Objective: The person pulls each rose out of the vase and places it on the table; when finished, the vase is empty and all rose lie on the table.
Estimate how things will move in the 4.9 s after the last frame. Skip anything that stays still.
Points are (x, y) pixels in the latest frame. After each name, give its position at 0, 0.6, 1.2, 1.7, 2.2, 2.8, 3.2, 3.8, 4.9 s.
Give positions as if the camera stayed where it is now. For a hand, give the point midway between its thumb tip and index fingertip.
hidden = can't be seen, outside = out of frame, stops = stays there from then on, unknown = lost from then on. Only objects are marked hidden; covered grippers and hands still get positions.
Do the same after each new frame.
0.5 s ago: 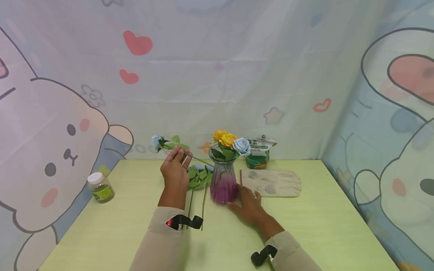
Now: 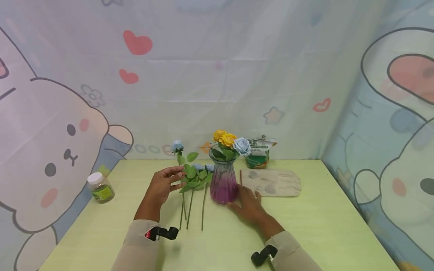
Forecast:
light blue rose: (182, 175) (173, 185) (172, 189) (172, 185) stops
light blue rose: (237, 152) (237, 152) (237, 152) (237, 152) (237, 152) (237, 152) (237, 152) (237, 152) (213, 151)
left hand: (183, 168) (177, 185) (176, 187) (176, 185) (186, 170) (208, 158) (223, 157) (227, 157) (206, 143)

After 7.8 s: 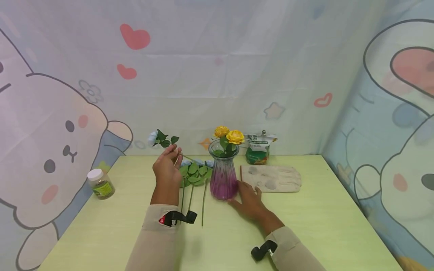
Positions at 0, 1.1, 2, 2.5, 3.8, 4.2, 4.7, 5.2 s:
light blue rose: (176, 151) (161, 185) (169, 184) (167, 181) stops
yellow rose: (233, 144) (233, 144) (233, 144) (233, 144) (233, 144) (227, 140) (207, 144) (206, 142)
left hand: (177, 146) (164, 181) (172, 181) (171, 173) (220, 153) (214, 144) (205, 135) (203, 140)

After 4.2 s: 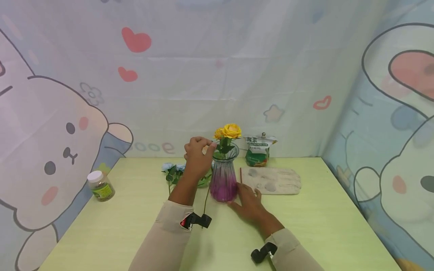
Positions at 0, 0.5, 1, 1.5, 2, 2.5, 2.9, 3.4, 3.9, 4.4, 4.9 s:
yellow rose: (227, 142) (207, 146) (206, 144) (201, 141) (188, 140) (178, 141) (176, 136) (174, 138) (182, 151) (167, 174) (156, 187)
left hand: (214, 146) (205, 137) (203, 143) (205, 148) (197, 140) (183, 138) (181, 134) (178, 135) (181, 145) (172, 167) (161, 181)

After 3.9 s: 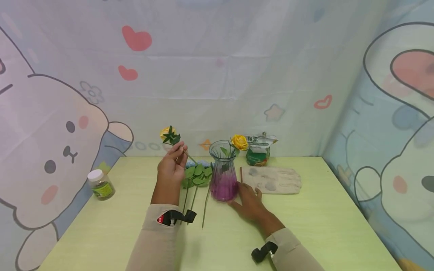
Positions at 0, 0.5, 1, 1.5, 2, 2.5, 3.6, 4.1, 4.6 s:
yellow rose: (182, 150) (168, 173) (157, 186) (160, 188) stops
left hand: (182, 144) (172, 166) (162, 180) (164, 184) (164, 184) (162, 179) (210, 149) (225, 150) (225, 149)

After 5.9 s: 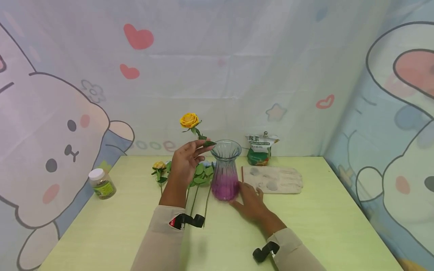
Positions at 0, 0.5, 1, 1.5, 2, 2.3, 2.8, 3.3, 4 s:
yellow rose: (203, 141) (200, 143) (196, 141) (196, 140) (187, 139) (178, 143) (159, 153) (149, 177) (147, 185)
left hand: (201, 142) (205, 143) (203, 146) (206, 142) (196, 139) (182, 140) (167, 149) (155, 173) (152, 181)

